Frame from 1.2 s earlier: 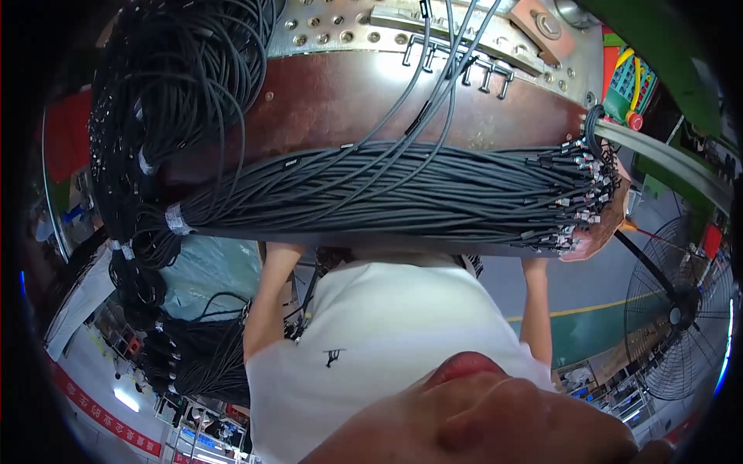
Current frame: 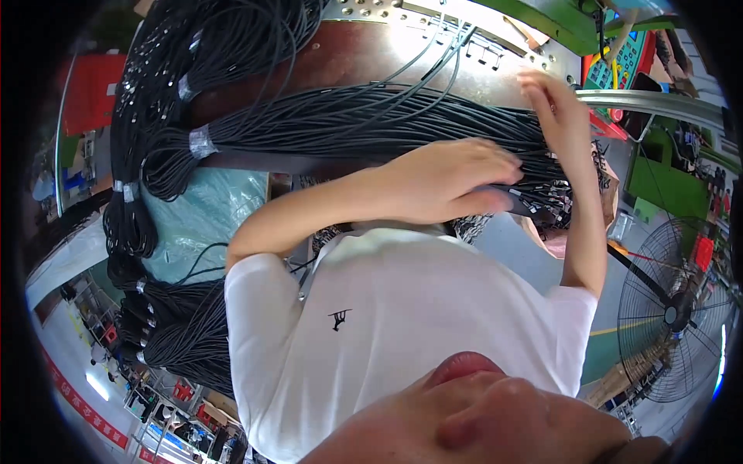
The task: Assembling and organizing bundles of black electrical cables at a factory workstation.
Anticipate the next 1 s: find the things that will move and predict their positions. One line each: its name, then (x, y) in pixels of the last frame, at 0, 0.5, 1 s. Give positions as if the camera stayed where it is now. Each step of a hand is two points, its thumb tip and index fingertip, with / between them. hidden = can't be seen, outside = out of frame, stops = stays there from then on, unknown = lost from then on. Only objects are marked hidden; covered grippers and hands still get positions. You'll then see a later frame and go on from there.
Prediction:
single black cable: hidden (494, 108) (412, 52)
left hand: (491, 209)/(503, 180) (407, 106)/(401, 91) (455, 157)/(436, 132)
right hand: (523, 96)/(519, 86) (637, 165)/(643, 154) (484, 39)/(476, 26)

